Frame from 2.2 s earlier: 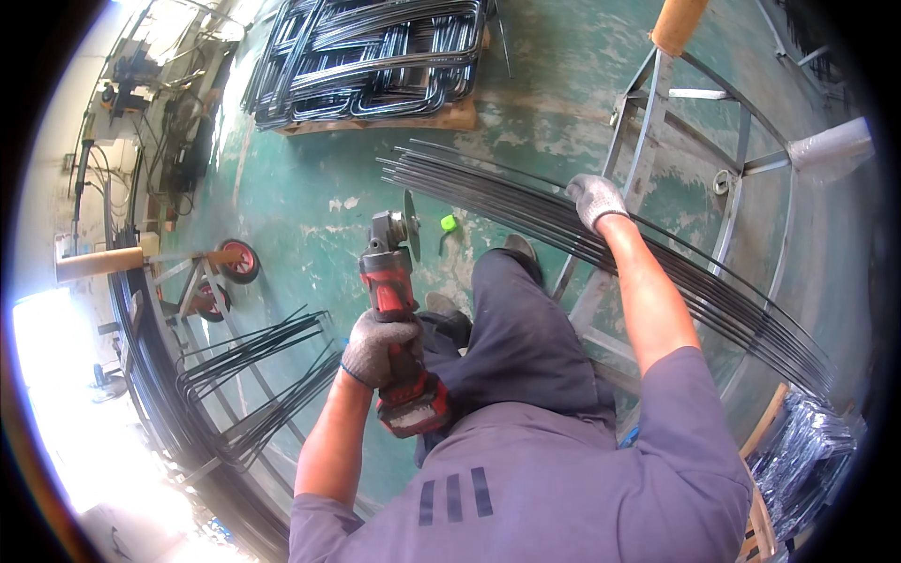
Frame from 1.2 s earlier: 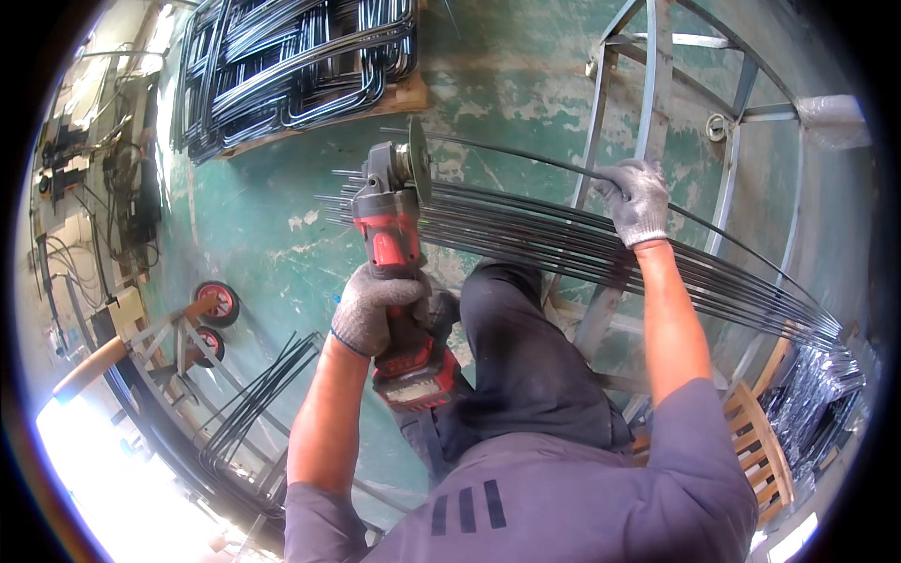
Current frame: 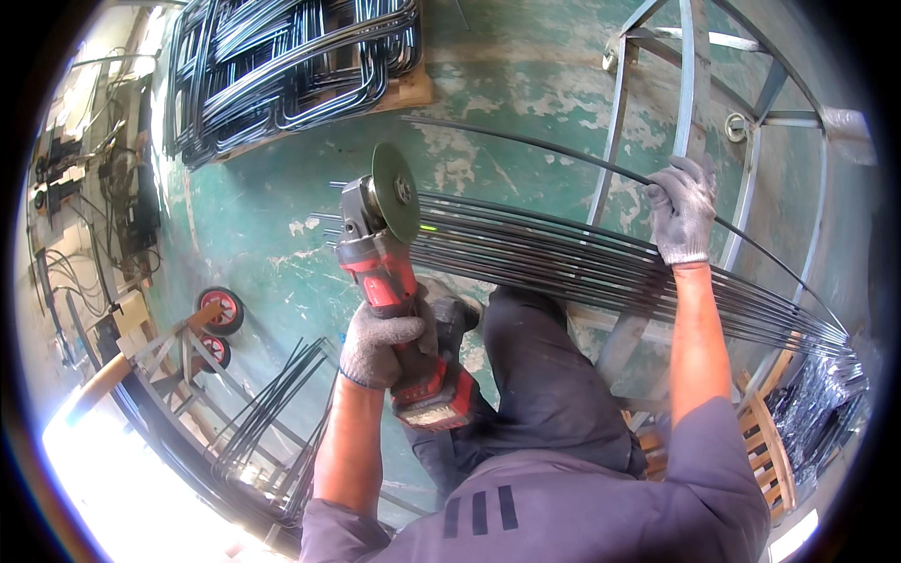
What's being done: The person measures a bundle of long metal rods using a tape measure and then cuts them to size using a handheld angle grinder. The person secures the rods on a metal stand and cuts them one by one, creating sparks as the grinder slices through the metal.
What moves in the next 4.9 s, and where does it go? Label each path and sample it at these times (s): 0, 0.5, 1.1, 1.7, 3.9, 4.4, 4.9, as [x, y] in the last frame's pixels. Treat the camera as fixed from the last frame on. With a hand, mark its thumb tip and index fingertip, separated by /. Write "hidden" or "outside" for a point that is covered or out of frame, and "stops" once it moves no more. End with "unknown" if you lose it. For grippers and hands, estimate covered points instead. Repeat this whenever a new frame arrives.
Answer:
red and black angle grinder: [394, 298] [391, 310] [385, 332] [366, 370] [456, 283] [412, 323] [397, 372]
single long dark metal rod: [655, 184] [658, 190] [657, 191] [658, 200] [671, 209] [673, 204] [672, 234]
left hand: [418, 327]/[420, 290] [413, 339]/[416, 305] [405, 362]/[409, 327] [380, 379]/[380, 355] [477, 302]/[475, 276] [443, 349]/[440, 301] [426, 378]/[417, 337]
right hand: [648, 184]/[655, 180] [654, 196]/[659, 185] [646, 190]/[654, 185] [645, 203]/[655, 195] [624, 197]/[637, 193] [619, 193]/[630, 184] [602, 231]/[615, 212]

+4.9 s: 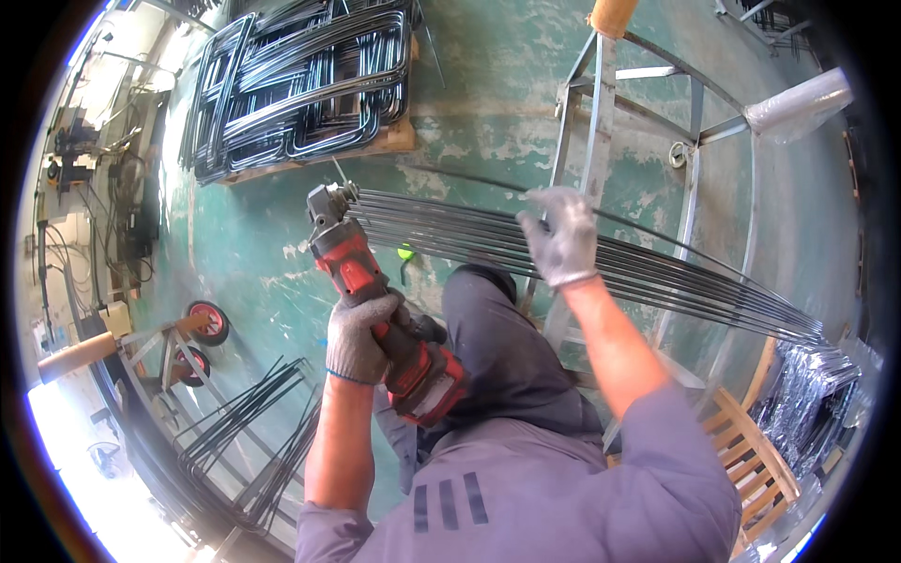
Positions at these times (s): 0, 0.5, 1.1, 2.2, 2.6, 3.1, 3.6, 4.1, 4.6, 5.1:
red and black angle grinder: [370, 303] [376, 316] [363, 351] [354, 383] [348, 374] [346, 353] [350, 364] [353, 365] [342, 390] [291, 421]
bundle of long dark metal rods: [577, 259] [577, 259] [627, 267] hidden hidden hidden hidden hidden [50, 310] hidden
left hand: [392, 305]/[388, 280] [402, 319]/[398, 287] [378, 359]/[373, 326] [352, 383]/[347, 365] [356, 368]/[351, 350] [351, 347]/[349, 335] [352, 354]/[350, 345] [356, 356]/[352, 347] [337, 375]/[335, 372] [289, 407]/[281, 397]
right hand: [529, 211]/[536, 195] [552, 224]/[558, 204] [627, 288]/[627, 237] unknown

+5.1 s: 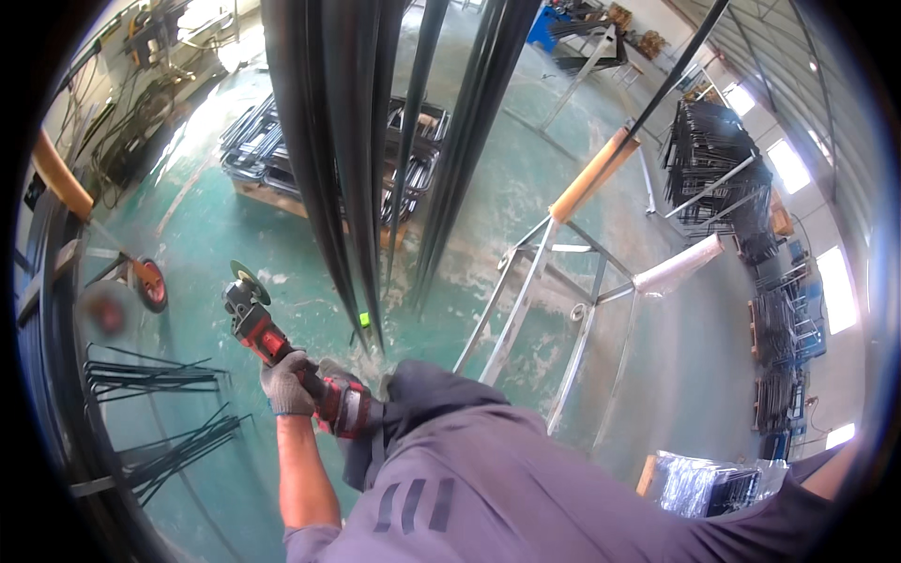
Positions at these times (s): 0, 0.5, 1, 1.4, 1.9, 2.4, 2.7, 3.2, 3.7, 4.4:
red and black angle grinder: [293, 366] [223, 382] [209, 378] [271, 325] [381, 249] [432, 199] [489, 180] [553, 232] [583, 304] [582, 322]
bundle of long dark metal rods: [380, 42] outside [536, 64] [499, 302] [465, 281] [466, 250] [487, 238] [541, 201] [529, 216] [543, 214]
left hand: [303, 350]/[295, 342] [230, 368]/[221, 363] [224, 365]/[218, 357] [284, 322]/[278, 318] [394, 256]/[385, 248] [444, 211]/[434, 204] [499, 187]/[492, 185] [564, 236]/[557, 231] [530, 236]/[527, 229] [516, 252]/[516, 251]
right hand: [675, 54]/[676, 47] outside [530, 58]/[527, 58] [504, 282]/[504, 287] [462, 263]/[462, 270] [463, 238]/[456, 255] [480, 239]/[474, 251] [538, 252]/[544, 246] [562, 301]/[567, 304] [562, 321]/[567, 324]

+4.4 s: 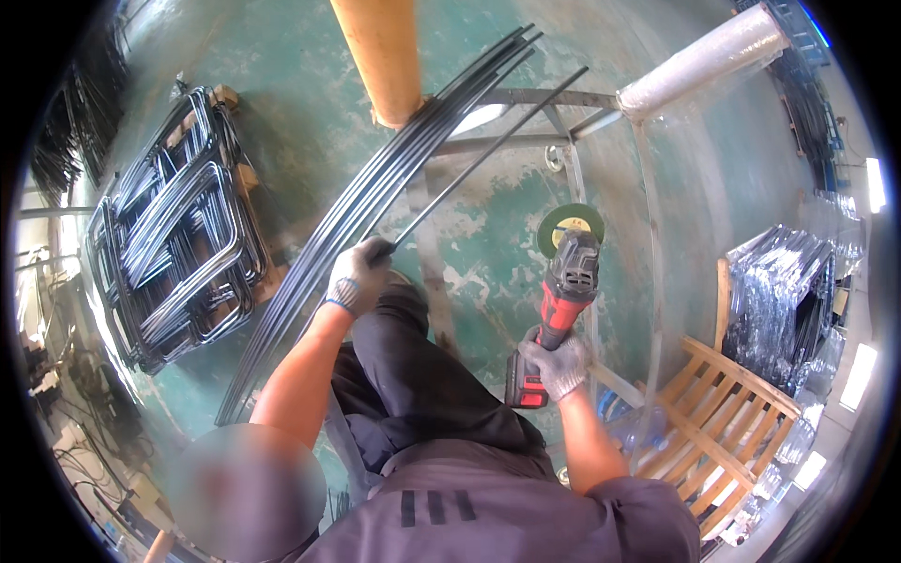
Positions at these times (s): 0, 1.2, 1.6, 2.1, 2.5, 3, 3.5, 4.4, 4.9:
red and black angle grinder: [559, 315] [627, 287] [604, 296] [580, 336] [554, 360] [553, 349] [556, 342] [554, 337] [554, 335]
single long dark metal rod: [369, 265] [341, 329] [359, 307] [368, 294] [373, 296] [366, 301] [363, 300] stops
left hand: [385, 260]/[386, 249] [357, 331]/[363, 323] [403, 306]/[400, 300] [415, 288]/[415, 289] [419, 287]/[416, 288] [423, 287]/[418, 288] [424, 286]/[421, 285] stops
right hand: [524, 344]/[534, 338] [598, 278]/[609, 276] [578, 289]/[588, 286] [560, 357]/[559, 347] [545, 378]/[540, 363] [543, 366]/[538, 359] [546, 358]/[547, 360] [546, 352]/[551, 353] [547, 351]/[551, 352]

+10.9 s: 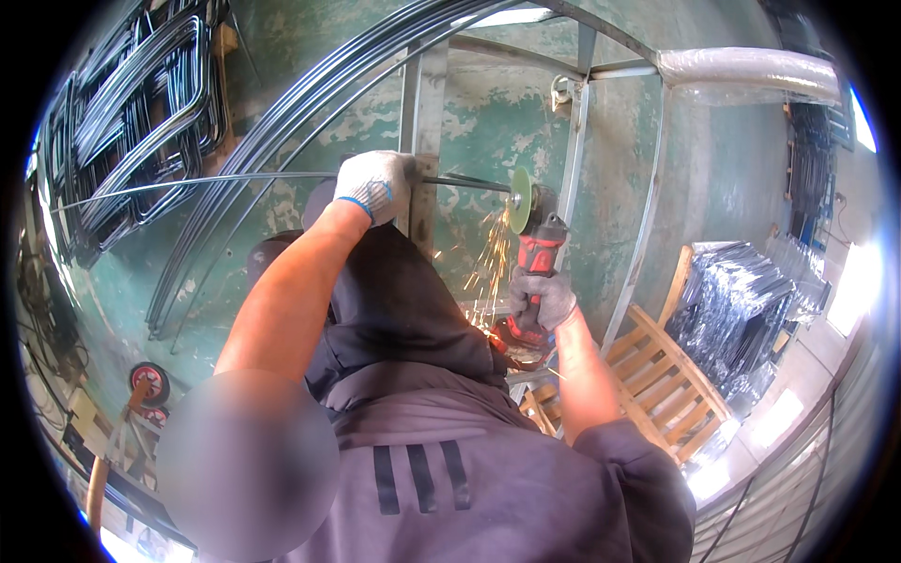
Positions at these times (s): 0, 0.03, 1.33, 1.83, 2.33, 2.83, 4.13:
left hand: [408, 176]/[410, 175] [407, 176]/[410, 175] [398, 175]/[392, 175] stops

